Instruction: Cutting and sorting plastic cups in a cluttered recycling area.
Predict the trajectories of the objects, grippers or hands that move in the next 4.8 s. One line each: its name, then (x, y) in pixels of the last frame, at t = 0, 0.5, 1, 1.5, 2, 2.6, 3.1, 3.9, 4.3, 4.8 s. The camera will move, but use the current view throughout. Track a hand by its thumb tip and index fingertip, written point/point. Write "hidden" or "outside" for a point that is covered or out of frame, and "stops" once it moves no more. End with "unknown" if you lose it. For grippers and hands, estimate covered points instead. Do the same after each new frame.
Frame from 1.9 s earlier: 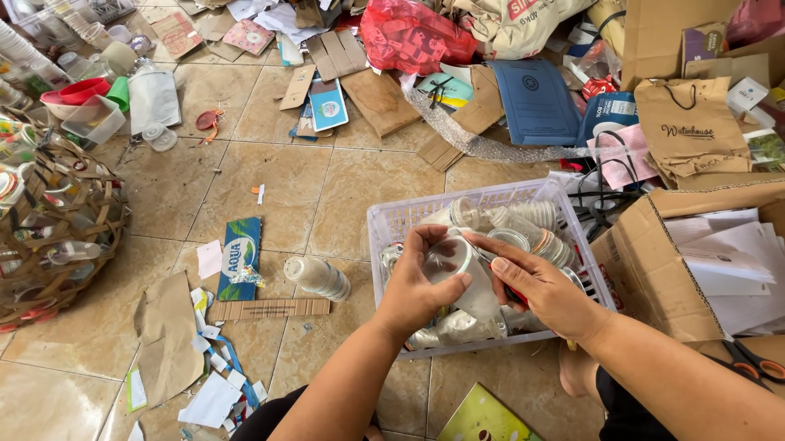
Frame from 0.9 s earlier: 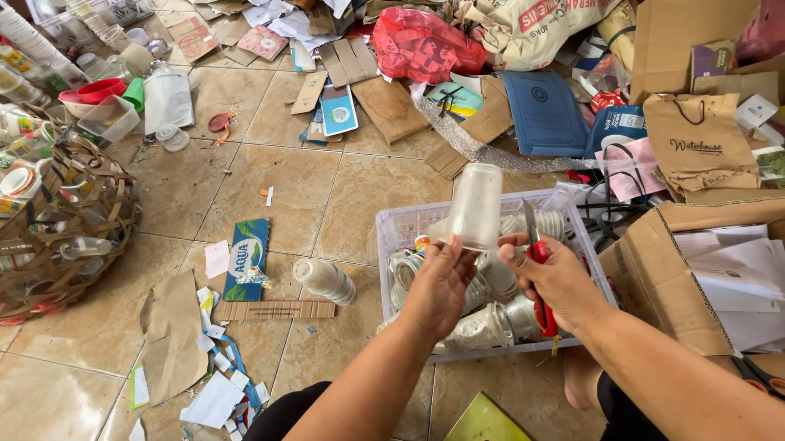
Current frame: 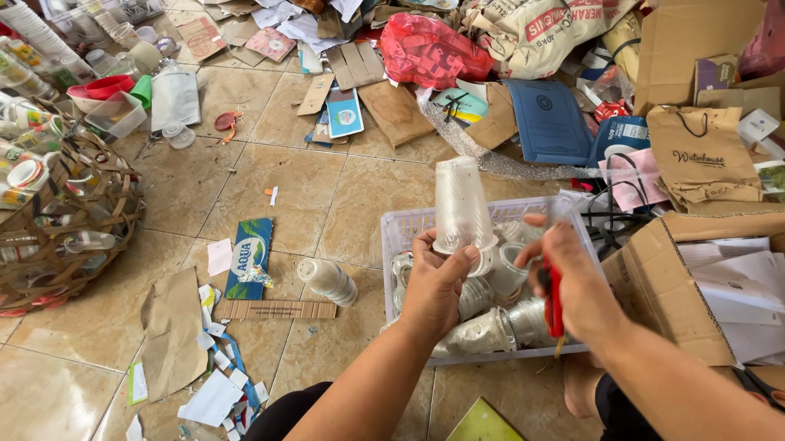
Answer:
red-handled knife: (553, 282) (515, 276) (511, 276) (510, 276) (515, 272) (520, 272) (524, 279) (525, 277) stops
frosted plastic cup: (462, 208) (441, 210) (443, 218) (439, 227) (449, 228) (459, 226) (467, 236) (470, 240) (456, 238) (455, 237)
left hand: (470, 249)/(450, 229) (480, 253)/(434, 213) (477, 248)/(442, 218) (477, 246)/(443, 224) (484, 250)/(451, 224) (489, 253)/(460, 221) (490, 269)/(469, 222) (488, 275)/(465, 216) (483, 269)/(453, 215) (481, 266)/(452, 220)
right hand: (553, 235)/(526, 224) (510, 282)/(496, 237) (506, 282)/(494, 236) (503, 284)/(492, 240) (508, 276)/(494, 236) (516, 266)/(495, 236) (518, 264)/(492, 242) (519, 264)/(494, 239) (510, 282)/(492, 243) (507, 281)/(490, 243)

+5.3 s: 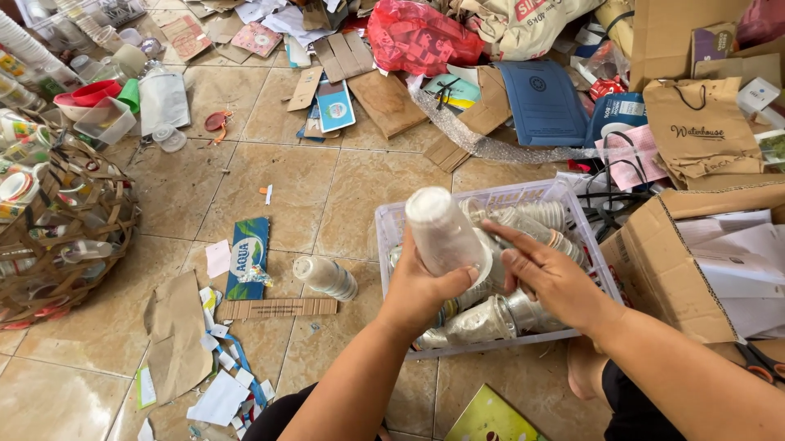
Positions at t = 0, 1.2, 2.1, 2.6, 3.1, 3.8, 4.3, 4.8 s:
red-handled knife: (515, 260) (572, 254) (541, 256) (525, 266) (549, 243) (561, 258) (572, 252) (666, 215)
frosted plastic cup: (446, 236) (296, 282) (324, 278) stops
clear plastic cup: hidden (515, 264) (515, 264) (511, 262) (521, 259) (475, 258) (487, 246) (445, 250)
clear crinkled plastic cup: hidden (521, 251) (521, 251) (515, 255) (530, 243) (501, 243) (512, 232) (595, 192)
left hand: (469, 269)/(445, 213) (310, 269)/(283, 264) (331, 273)/(312, 252) (336, 277)/(322, 257) (338, 271)/(315, 250) (453, 267)/(445, 258) (464, 258)/(453, 251) (431, 260)/(418, 257)
right hand: (508, 255)/(488, 227) (539, 242)/(535, 238) (530, 273)/(529, 254) (520, 284)/(521, 271) (538, 257)/(542, 251) (526, 250)/(526, 247) (534, 238)/(535, 239) (629, 188)/(627, 191)

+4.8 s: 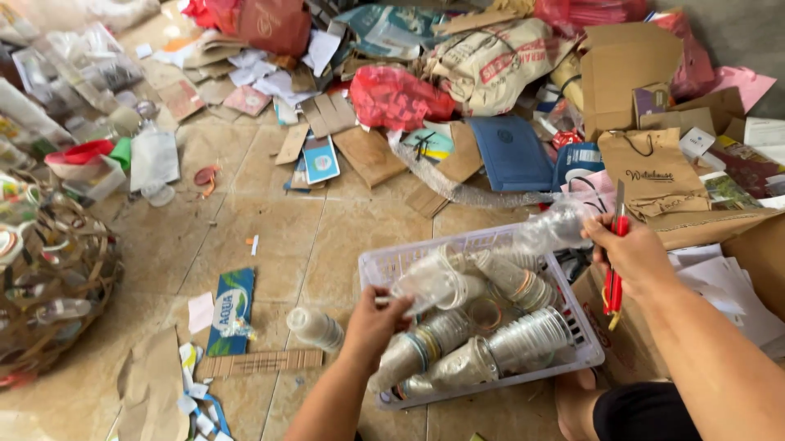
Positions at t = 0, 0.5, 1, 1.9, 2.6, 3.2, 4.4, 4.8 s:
red-handled knife: (617, 247) (545, 284) (510, 325) (496, 314) (492, 309) (491, 314) (504, 320) (504, 318)
clear plastic cup: (421, 285) (480, 326) (450, 296) (450, 299) (442, 303) (445, 308) (456, 313) (458, 313)
clear crinkled plastic cup: (554, 228) (507, 255) hidden hidden hidden hidden hidden hidden
left hand: (408, 295)/(396, 293) (467, 288)/(473, 278) (485, 326)/(428, 257) (470, 307)/(434, 275) (460, 305)/(417, 276) (468, 315)/(430, 285) (473, 323)/(442, 278) (473, 325)/(444, 277)
right hand: (583, 224)/(582, 226) (512, 293)/(511, 286) (512, 329)/(487, 285) (496, 328)/(484, 274) (485, 320)/(470, 277) (482, 321)/(470, 288) (495, 312)/(474, 286) (499, 310)/(474, 285)

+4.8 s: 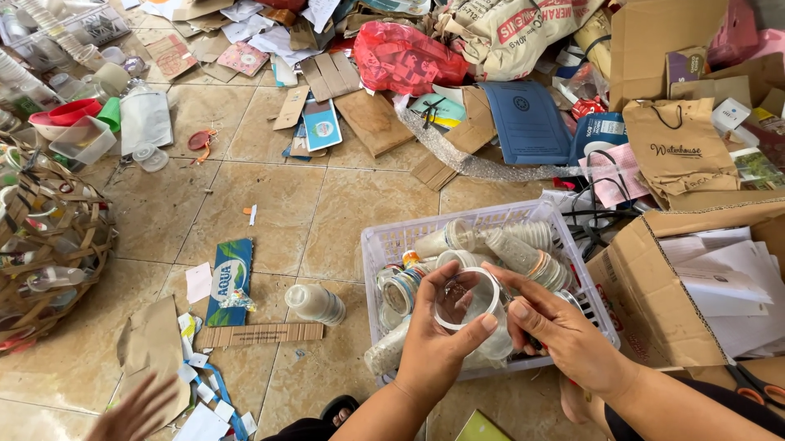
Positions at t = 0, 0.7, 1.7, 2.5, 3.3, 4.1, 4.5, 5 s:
red-handled knife: (522, 314) (541, 333) (523, 309) (525, 314) (532, 323) (522, 311) stops

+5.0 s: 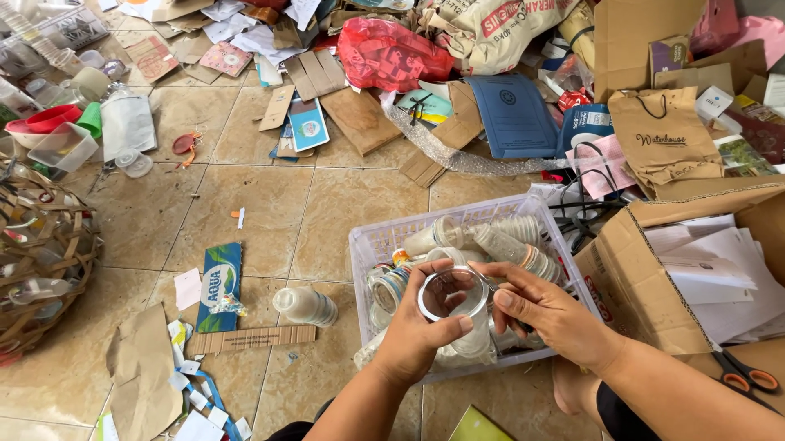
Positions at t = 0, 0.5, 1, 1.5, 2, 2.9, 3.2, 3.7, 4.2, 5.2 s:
red-handled knife: (513, 306) (528, 322) (504, 303) (504, 300) (512, 307) (508, 304) (503, 300) (510, 305) stops
left hand: (464, 324)/(450, 263) (460, 327)/(458, 266) (465, 309)/(438, 253) (467, 309)/(441, 254) (466, 312)/(444, 256) (470, 315)/(444, 257) (467, 305)/(435, 261) (469, 306)/(442, 256) (461, 307)/(447, 251) (462, 308)/(446, 257)

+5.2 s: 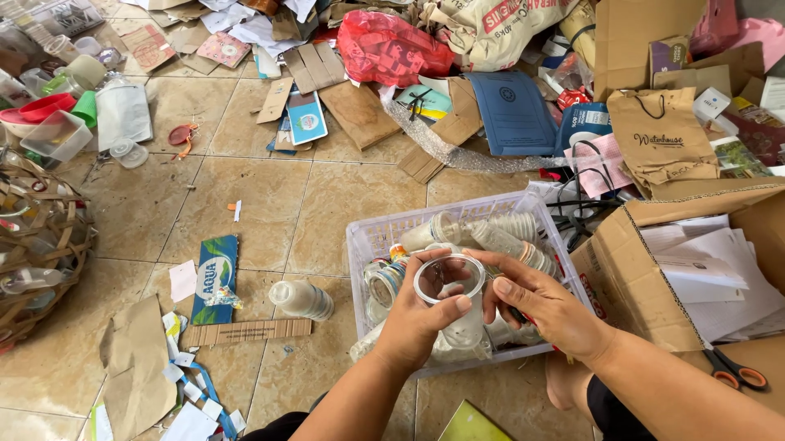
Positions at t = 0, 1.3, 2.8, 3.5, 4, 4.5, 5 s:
red-handled knife: (513, 306) (528, 308) (524, 312) (509, 306) (534, 289) (517, 294) (519, 299)
clear plastic cup: (454, 298) (462, 296) (460, 306) (451, 291) (458, 272) (451, 271) (451, 269)
left hand: (464, 304)/(448, 251) (457, 300)/(457, 247) (434, 276)/(458, 250) (453, 279)/(439, 244) (480, 302)/(437, 236) (488, 306)/(428, 235) (487, 302)/(429, 238)
right hand: (501, 278)/(469, 259) (510, 270)/(482, 255) (504, 274)/(477, 253) (498, 282)/(473, 252) (520, 253)/(494, 232) (503, 278)/(480, 246) (504, 278)/(481, 245)

